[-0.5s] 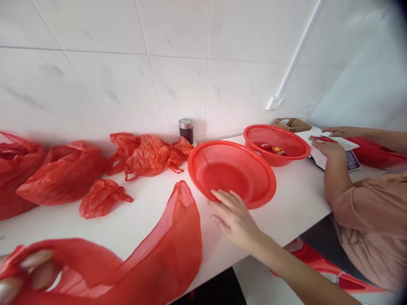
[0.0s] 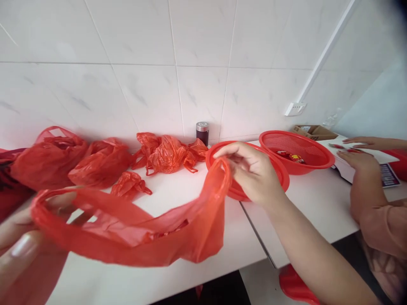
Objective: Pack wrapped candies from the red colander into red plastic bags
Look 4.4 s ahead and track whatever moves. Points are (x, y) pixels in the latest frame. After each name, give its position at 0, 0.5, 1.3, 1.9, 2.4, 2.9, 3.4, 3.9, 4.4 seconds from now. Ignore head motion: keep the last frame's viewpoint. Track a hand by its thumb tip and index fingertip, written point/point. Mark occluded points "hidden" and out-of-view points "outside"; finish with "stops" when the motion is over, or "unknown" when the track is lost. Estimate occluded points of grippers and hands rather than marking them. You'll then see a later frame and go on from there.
red plastic bag: (149, 235) (168, 230) (166, 218) (178, 230) (172, 228) (166, 229) (175, 222) (176, 216) (175, 213)
right hand: (215, 167)/(210, 165) (155, 179)/(160, 168) (169, 183)/(161, 179) (183, 183)/(180, 187) (184, 188)/(186, 200) (182, 199)/(180, 204) (188, 192)/(188, 195) (190, 190)/(192, 192) (199, 185)/(198, 188)

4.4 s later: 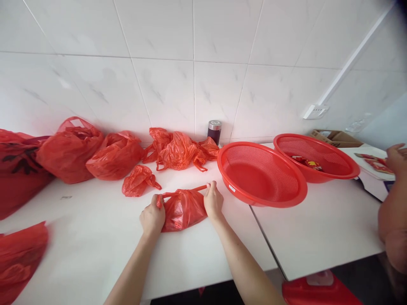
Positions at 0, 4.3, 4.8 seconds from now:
red plastic bag: (183, 210) (17, 253) (17, 253)
red plastic bag: (139, 181) (139, 181) (183, 198)
right hand: (209, 184)/(207, 187) (208, 184)/(204, 189) (186, 202)/(185, 192)

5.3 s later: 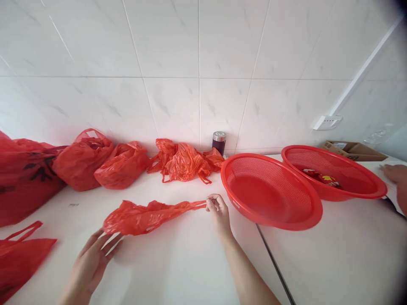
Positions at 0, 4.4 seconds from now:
bunch of red and gold wrapped candies: (326, 179) (273, 201)
right hand: (208, 200)/(208, 201) (262, 197)/(257, 187)

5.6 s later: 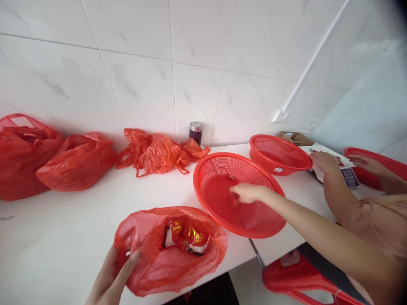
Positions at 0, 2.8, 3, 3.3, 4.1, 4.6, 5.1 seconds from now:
red plastic bag: (172, 250) (141, 251) (139, 258) (142, 261) (152, 234) (141, 257) (127, 249)
right hand: (237, 204)/(235, 200) (200, 168)/(192, 164) (177, 183)/(163, 176) (117, 205)/(100, 202) (146, 200)/(136, 197) (154, 200)/(155, 210) (148, 207)/(146, 211)

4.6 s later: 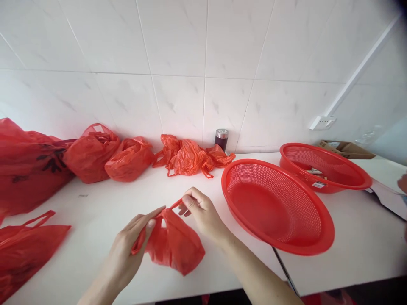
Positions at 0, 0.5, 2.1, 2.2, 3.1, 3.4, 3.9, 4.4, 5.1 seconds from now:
red plastic bag: (174, 242) (160, 235) (169, 210) (169, 209) (176, 208) (171, 205) (120, 221) (93, 228) (53, 240)
left hand: (151, 225)/(159, 218) (141, 230)/(148, 230) (148, 205)/(149, 208) (145, 207)/(147, 208) (172, 201)/(172, 201) (168, 188)/(168, 190) (125, 200)/(124, 201) unknown
right hand: (187, 195)/(186, 204) (178, 202)/(176, 206) (196, 185)/(194, 186) (197, 184)/(196, 185) (198, 179)/(196, 179) (177, 189)/(174, 183) (171, 196)/(172, 199) (170, 198)/(171, 201) (167, 198)/(168, 199)

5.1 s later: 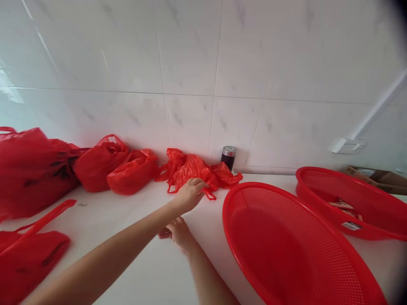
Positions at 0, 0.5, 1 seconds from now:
red plastic bag: (225, 175) (227, 162) (172, 219)
left hand: (205, 191)/(209, 187) (225, 169)/(223, 165) (157, 207)/(156, 204)

